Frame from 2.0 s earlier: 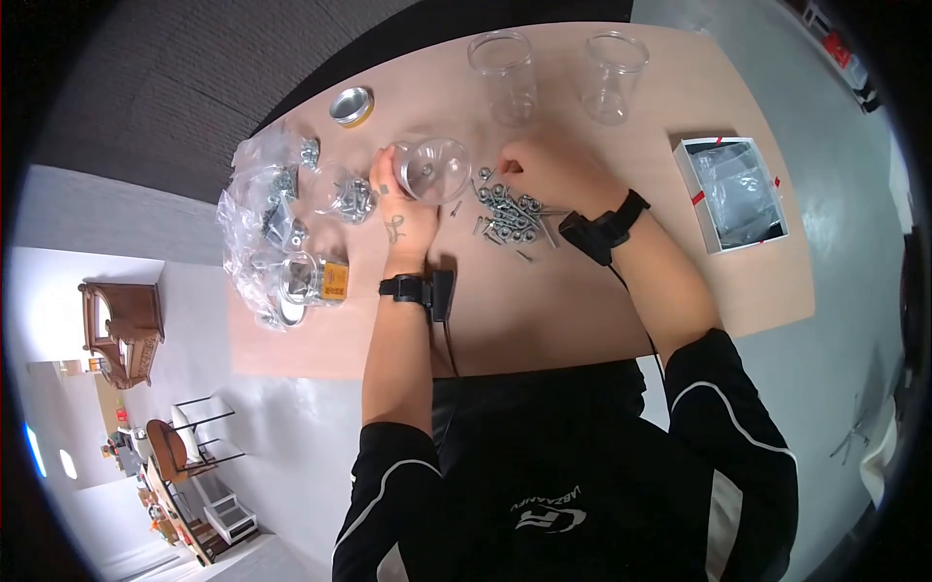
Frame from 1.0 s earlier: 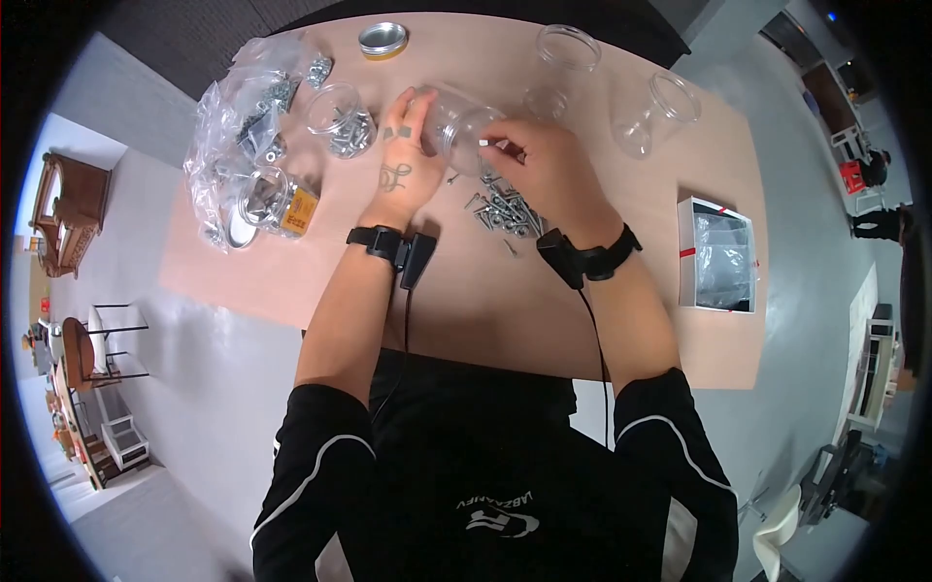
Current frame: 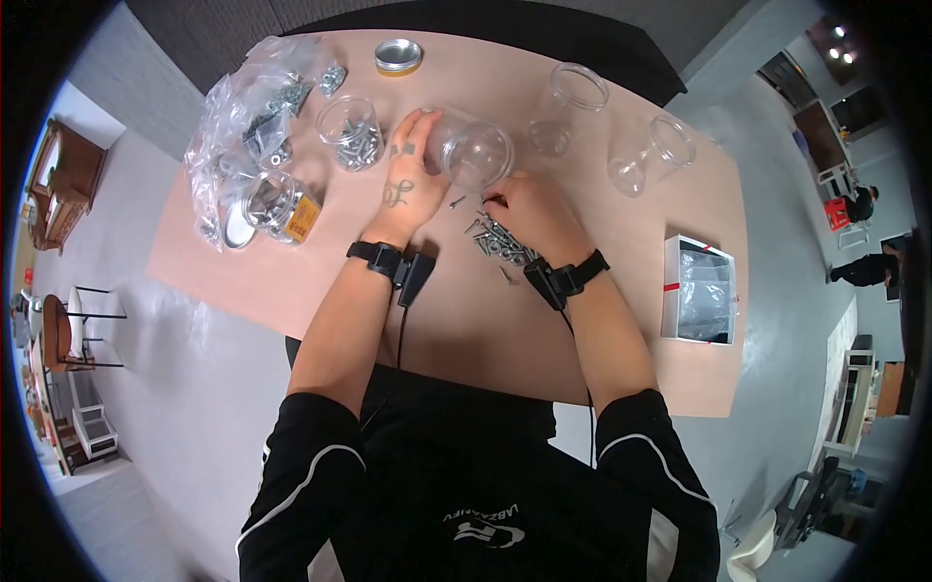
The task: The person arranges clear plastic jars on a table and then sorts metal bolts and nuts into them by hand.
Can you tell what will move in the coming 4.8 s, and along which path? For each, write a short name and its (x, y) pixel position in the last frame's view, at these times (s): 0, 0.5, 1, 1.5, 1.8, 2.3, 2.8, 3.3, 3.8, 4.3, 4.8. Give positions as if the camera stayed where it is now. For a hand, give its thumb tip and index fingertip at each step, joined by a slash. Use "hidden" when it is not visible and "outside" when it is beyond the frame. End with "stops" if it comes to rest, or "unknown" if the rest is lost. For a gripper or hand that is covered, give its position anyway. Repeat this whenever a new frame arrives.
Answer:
handful of steel nuts: hidden (519, 168) (517, 175) (515, 183) (514, 187) (496, 180) (494, 180) hidden hidden hidden hidden
right hand: (489, 206)/(490, 198) (505, 177)/(506, 163) (502, 186)/(502, 174) (496, 199)/(502, 184) (512, 203)/(516, 185) (492, 189)/(495, 169) (494, 187)/(489, 173) (534, 226)/(532, 220) (524, 226)/(521, 219) (527, 243)/(523, 234) (525, 254)/(529, 244)

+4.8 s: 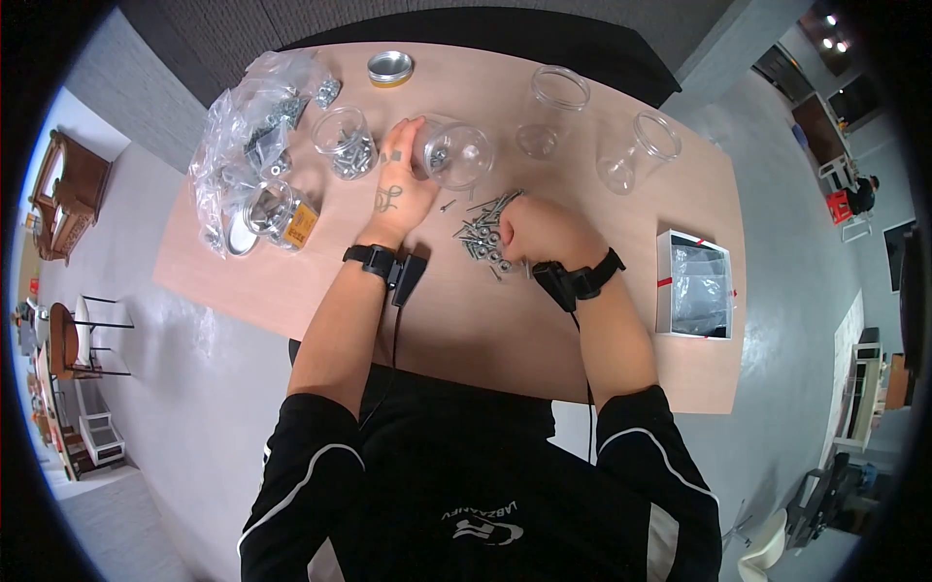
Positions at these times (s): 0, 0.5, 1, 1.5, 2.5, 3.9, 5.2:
handful of steel nuts: (503, 221) (499, 223) (488, 235) (481, 226) hidden (489, 184) hidden
left hand: (446, 171)/(419, 119) (445, 171)/(418, 118) (442, 171)/(421, 118) (442, 172)/(421, 119) (446, 172)/(419, 119) (440, 180)/(440, 127) (441, 177)/(429, 123)
right hand: (514, 253)/(518, 243) (504, 233)/(501, 228) (500, 239)/(488, 230) (486, 229)/(478, 220) (490, 234)/(489, 235) (482, 194)/(482, 175) (507, 264)/(506, 259)

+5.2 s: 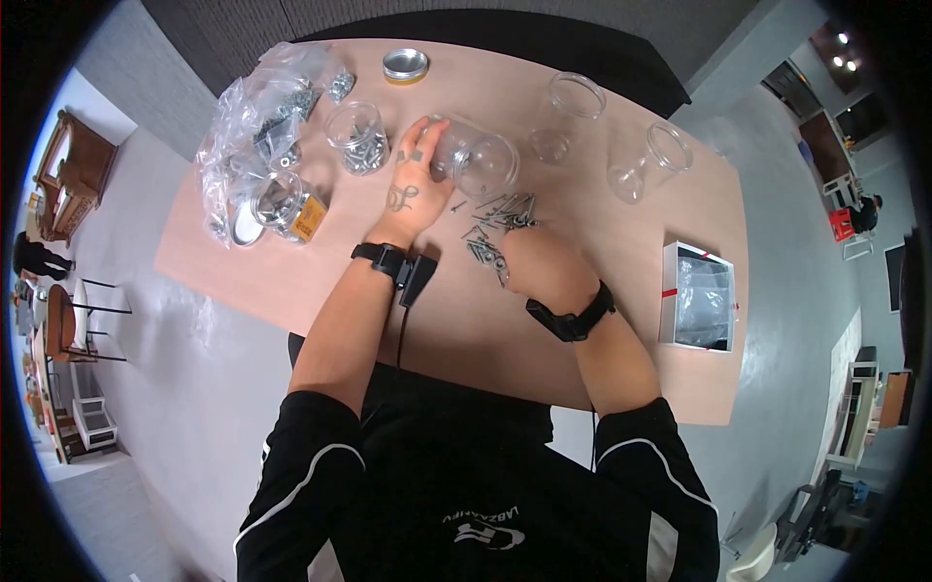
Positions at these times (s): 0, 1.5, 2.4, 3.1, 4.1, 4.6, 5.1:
right hand: (516, 268)/(515, 263) (482, 251)/(483, 252) (500, 196)/(500, 178) (556, 193)/(553, 186) (541, 224)/(544, 213) (538, 224)/(530, 214) (532, 235)/(527, 224)

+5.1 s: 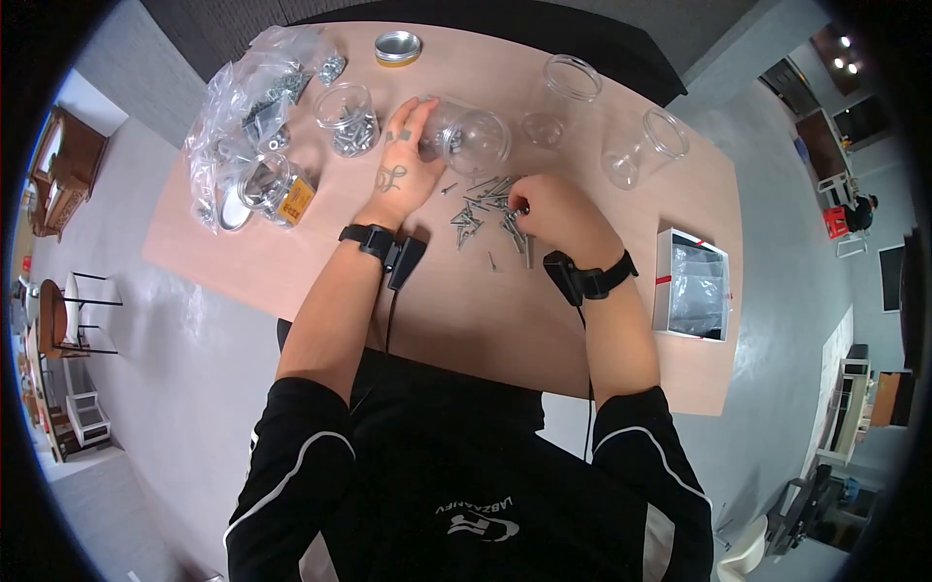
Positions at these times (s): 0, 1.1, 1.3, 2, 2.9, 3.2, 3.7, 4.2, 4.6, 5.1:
clear plastic jar: (466, 138) (471, 146) (472, 147) (470, 143) (470, 139) (470, 140) (470, 144) (438, 109) (430, 98) (441, 92)
handful of steel nuts: (521, 210) (501, 171) (502, 169) hidden hidden hidden hidden hidden hidden hidden
steel hex nut: hidden hidden hidden hidden (513, 194) (515, 196) (509, 161) hidden hidden hidden
left hand: (443, 157)/(435, 100) (447, 164)/(452, 111) (449, 164)/(453, 111) (450, 163)/(443, 105) (448, 161)/(439, 103) (448, 163)/(440, 104) (450, 164)/(443, 105) (451, 146)/(409, 96) (443, 137)/(399, 108) (439, 146)/(435, 130)
right hand: (524, 218)/(519, 207) (497, 177)/(495, 163) (495, 176)/(495, 157) (538, 165)/(539, 152) (515, 203)/(522, 192) (508, 204)/(520, 193) (501, 170)/(508, 158) (541, 180)/(550, 175) (550, 166)/(559, 162) (561, 143)/(591, 89)

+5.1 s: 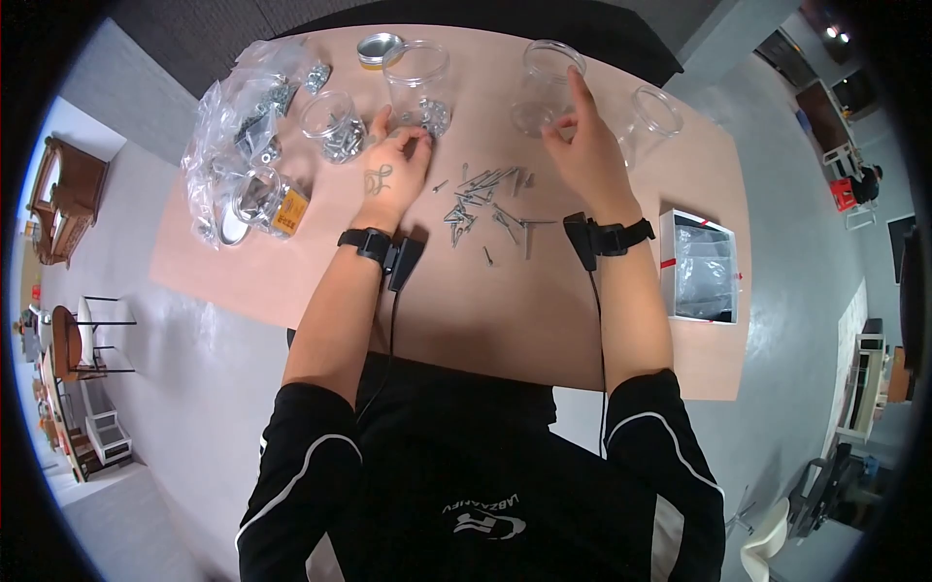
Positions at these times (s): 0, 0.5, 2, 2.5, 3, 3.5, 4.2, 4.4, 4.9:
clear plastic jar: (421, 90) (418, 71) stops
clear plastic jar: (546, 89) (546, 92) (452, 123) (466, 144) (465, 143) (453, 125) stops
long steel bolt: hidden hidden hidden (496, 156) (453, 157) hidden hidden hidden hidden
long steel bolt: hidden hidden hidden hidden hidden (483, 187) (489, 183) (520, 173) (516, 148)
long steel bolt: hidden hidden hidden hidden hidden hidden hidden (517, 198) (557, 248)
left hand: (426, 144)/(422, 129) (448, 154)/(418, 98) (446, 164)/(406, 106) (438, 168)/(423, 108) (441, 169)/(424, 108) (444, 161)/(404, 103) stops
right hand: (548, 130)/(573, 72) (554, 120)/(569, 112) (527, 186)/(533, 180) (513, 159)/(512, 150) (512, 153)/(511, 142) (502, 175)/(495, 162) (507, 193)/(511, 189) (527, 180)/(529, 175) (539, 153)/(540, 146)

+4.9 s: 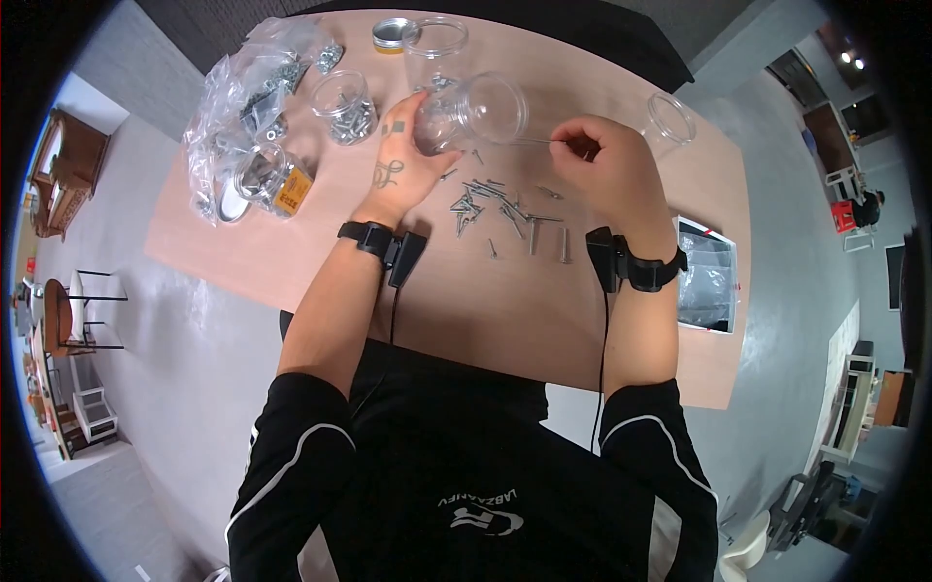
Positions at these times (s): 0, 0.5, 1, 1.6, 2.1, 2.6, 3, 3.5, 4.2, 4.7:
clear plastic jar: (472, 113) (476, 120) (476, 120) (476, 119) (477, 117) (477, 117) (477, 118) (479, 118) (481, 126) (484, 132)
long steel bolt: (565, 244) (565, 244) hidden hidden hidden hidden hidden hidden (544, 151) (526, 136)
left hand: (457, 155)/(426, 91) (457, 156)/(430, 92) (456, 155)/(429, 92) (455, 156)/(429, 92) (456, 155)/(429, 92) (459, 157)/(428, 93) (457, 157)/(428, 93) (458, 159)/(430, 95) (458, 158)/(437, 97) (461, 164)/(444, 98)
right hand: (556, 149)/(557, 142) (567, 186)/(580, 176) (535, 243)/(550, 232) (534, 215)/(530, 218) (556, 241)/(553, 220) (543, 237)/(538, 221) (539, 222)/(540, 220) (541, 218)/(538, 220) (542, 165)/(549, 154) (536, 130)/(542, 127)

